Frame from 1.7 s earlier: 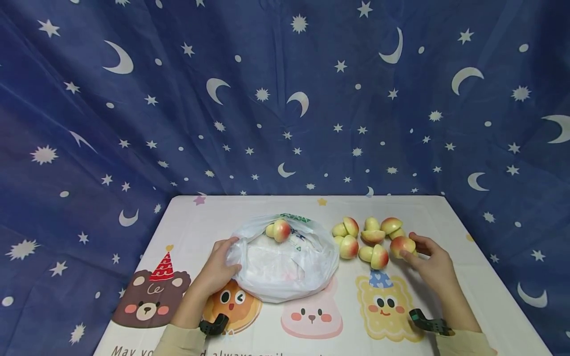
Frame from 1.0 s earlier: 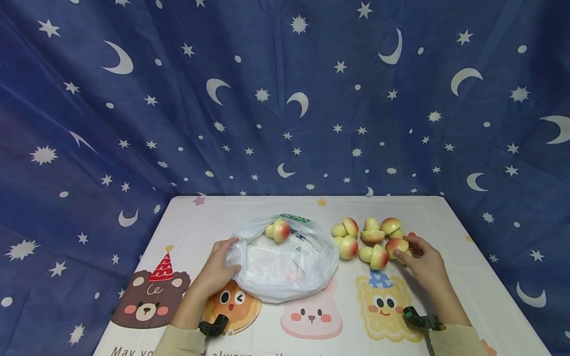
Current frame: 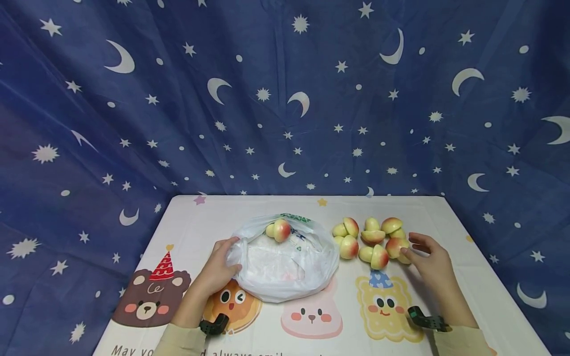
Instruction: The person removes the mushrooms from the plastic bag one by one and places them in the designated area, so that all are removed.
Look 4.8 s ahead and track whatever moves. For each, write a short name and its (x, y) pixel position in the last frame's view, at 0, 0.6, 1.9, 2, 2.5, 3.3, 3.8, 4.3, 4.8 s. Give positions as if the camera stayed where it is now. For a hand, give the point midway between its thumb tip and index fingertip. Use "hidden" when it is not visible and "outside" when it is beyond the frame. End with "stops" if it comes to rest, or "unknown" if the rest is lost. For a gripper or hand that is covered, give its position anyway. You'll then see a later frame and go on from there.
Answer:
right hand: (404, 239) (397, 235) (360, 229) (356, 229) (335, 227) (308, 228) (299, 228) (293, 228) (286, 227)

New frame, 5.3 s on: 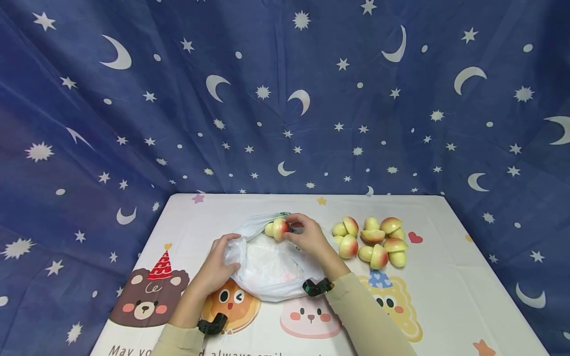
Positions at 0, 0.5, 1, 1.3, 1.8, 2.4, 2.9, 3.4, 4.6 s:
yellow toy mushroom with red-tipped cap: (278, 229) (278, 230) (278, 229) (277, 229) (279, 229) (281, 229) (283, 228) (286, 226) (315, 232)
right hand: (283, 226) (282, 225) (279, 225) (277, 226) (279, 226) (280, 227) (283, 225) (287, 224) (318, 231)

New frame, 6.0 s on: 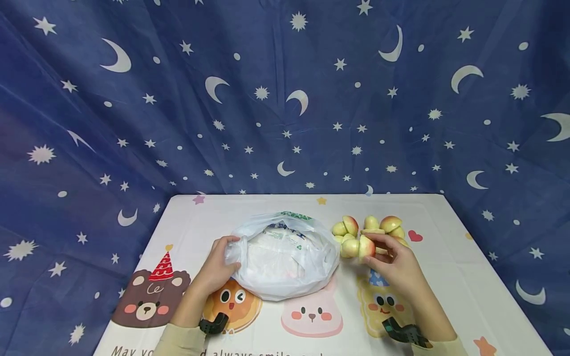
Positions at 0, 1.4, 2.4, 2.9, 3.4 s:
yellow toy mushroom with red-tipped cap: (361, 248) (385, 273) (384, 279) (383, 281) hidden
right hand: (363, 246) (387, 269) (386, 275) (386, 274) unknown

